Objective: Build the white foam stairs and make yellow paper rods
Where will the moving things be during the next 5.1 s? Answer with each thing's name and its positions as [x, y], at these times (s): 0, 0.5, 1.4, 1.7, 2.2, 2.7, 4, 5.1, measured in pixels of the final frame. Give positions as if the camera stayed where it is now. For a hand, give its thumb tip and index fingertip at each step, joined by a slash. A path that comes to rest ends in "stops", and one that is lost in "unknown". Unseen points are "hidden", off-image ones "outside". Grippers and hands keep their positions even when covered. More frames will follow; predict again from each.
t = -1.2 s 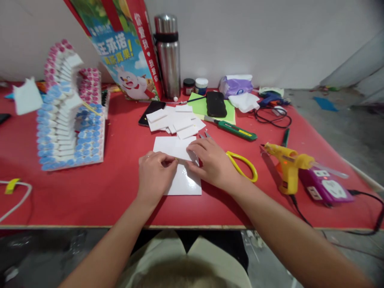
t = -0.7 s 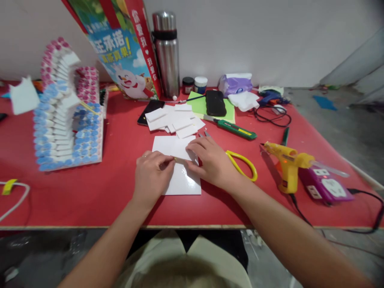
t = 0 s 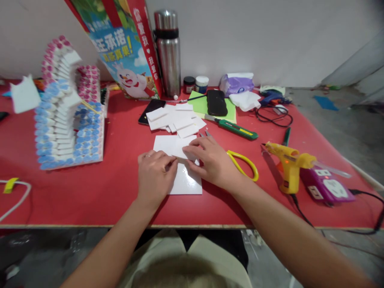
left hand: [175, 159]/[176, 163] [175, 159]/[176, 163] [174, 160]/[176, 164] [167, 161]/[174, 152] [172, 164]/[178, 155] [167, 160]/[170, 153] [174, 158]/[177, 163] [171, 167]/[180, 155]
right hand: [188, 160]/[184, 154] [189, 160]/[184, 154] [189, 159]/[184, 154] [189, 162]/[184, 153] [201, 144]/[194, 140] [195, 150]/[190, 143] [186, 160]/[178, 155] [198, 150]/[189, 145]

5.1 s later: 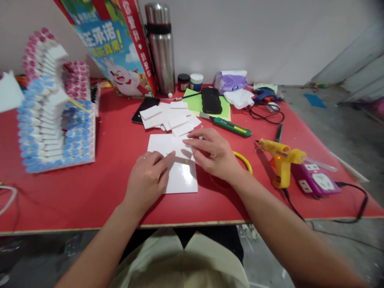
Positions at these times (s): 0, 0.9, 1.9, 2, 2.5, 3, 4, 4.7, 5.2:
white foam base board with stair steps: [173, 164] [173, 164] [160, 167] [146, 169] [136, 166] [158, 170] [168, 161] [174, 163] [174, 163]
left hand: [166, 165]/[175, 153] [162, 163]/[171, 148] [168, 195]/[152, 154] [152, 200]/[144, 160] [108, 205]/[94, 172] [121, 163]/[132, 146] [138, 156]/[139, 139] [135, 167]/[140, 151] [158, 115]/[162, 112]
right hand: [193, 148]/[183, 144] [219, 137]/[202, 135] [211, 140]/[199, 133] [210, 142]/[196, 133] [184, 170]/[172, 157] [192, 212]/[167, 205] [187, 188]/[187, 173] [204, 182]/[196, 174] [282, 173]/[292, 171]

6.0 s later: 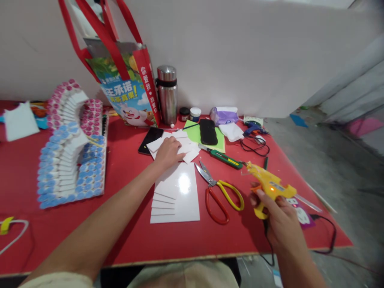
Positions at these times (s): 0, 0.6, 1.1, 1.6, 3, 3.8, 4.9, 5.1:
yellow hot glue gun: [270, 186] [222, 146] [214, 157] [206, 162] [208, 165] [203, 166] [216, 157] [213, 157]
small white foam rectangle: hidden [161, 150] [163, 159] [180, 171] [166, 159] [181, 176] [170, 168] [171, 168]
left hand: [183, 153]/[181, 149] [158, 148]/[167, 149] [161, 157]/[169, 155] [178, 180]/[183, 165] [162, 157]/[170, 158] [178, 178]/[186, 167] [175, 174]/[172, 153] [175, 174]/[171, 154]
right hand: [255, 189]/[252, 188] [213, 151]/[212, 153] [205, 158]/[202, 163] [191, 168]/[194, 167] [201, 166]/[197, 176] [187, 171]/[192, 172] [208, 155]/[204, 162] [204, 156]/[201, 163]

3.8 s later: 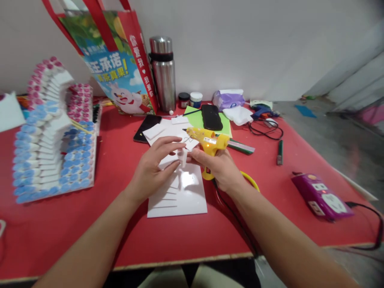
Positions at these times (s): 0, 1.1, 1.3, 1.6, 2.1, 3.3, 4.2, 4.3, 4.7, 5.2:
yellow hot glue gun: [209, 144] [224, 134] [221, 134] [218, 136] [217, 139] [210, 142] [210, 142] [209, 142] [207, 144] [211, 147]
small white foam rectangle: [182, 158] [170, 153] [170, 153] [171, 152] [178, 151] [183, 153] [184, 153] [183, 153] [179, 154] [154, 140]
left hand: [179, 161]/[188, 146] [176, 160]/[171, 136] [175, 160]/[170, 138] [176, 161]/[172, 135] [184, 164]/[174, 138] [184, 161]/[178, 143] [194, 169]/[182, 141] [192, 166]/[182, 140] [184, 164]/[178, 140] [151, 145]/[168, 136]
right hand: [190, 149]/[195, 153] [215, 128]/[209, 142] [209, 131]/[207, 143] [209, 130]/[205, 143] [197, 140]/[201, 144] [191, 155]/[199, 153] [192, 154]/[198, 153] [191, 155]/[197, 155] [187, 150]/[194, 154] [200, 146]/[201, 164]

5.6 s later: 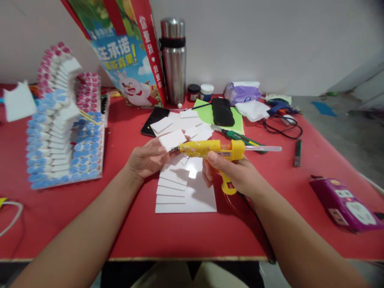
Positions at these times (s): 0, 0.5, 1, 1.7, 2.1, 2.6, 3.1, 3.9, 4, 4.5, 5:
yellow hot glue gun: [218, 151] [216, 151] [216, 151] [219, 148] [220, 145] [222, 143] [223, 142] [226, 145] [223, 149] [219, 150] [219, 150]
right hand: [206, 152]/[212, 179] [202, 153]/[211, 177] [201, 153]/[210, 177] [205, 148]/[214, 171] [206, 146]/[217, 170] [207, 142]/[219, 166] [209, 139]/[219, 161] [212, 145]/[222, 170] [207, 149]/[221, 176] [204, 154]/[220, 181] [203, 154]/[219, 181]

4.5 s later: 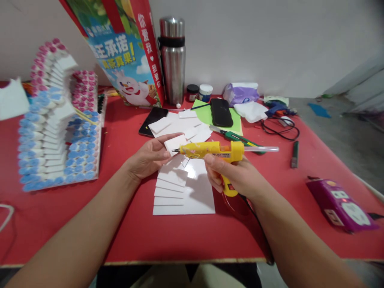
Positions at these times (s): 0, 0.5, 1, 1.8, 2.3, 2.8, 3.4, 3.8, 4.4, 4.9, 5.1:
yellow hot glue gun: [218, 152] [217, 152] [218, 151] [219, 149] [220, 146] [220, 146] [222, 144] [229, 141] [313, 177] [308, 176] [305, 175]
left hand: [173, 154]/[182, 134] [173, 154]/[182, 134] [171, 154]/[182, 134] [169, 154]/[180, 133] [168, 154]/[179, 133] [168, 155]/[179, 133] [168, 155]/[179, 133] [162, 152]/[176, 132] [162, 151]/[172, 127] [165, 155]/[180, 134] [170, 160]/[183, 136]
right hand: [203, 156]/[218, 183] [202, 156]/[218, 182] [203, 152]/[219, 179] [204, 149]/[213, 169] [204, 146]/[222, 169] [206, 145]/[222, 168] [207, 143]/[223, 167] [213, 136]/[221, 160] [299, 170]/[293, 175] [284, 175]/[301, 191] [298, 199]/[311, 198]

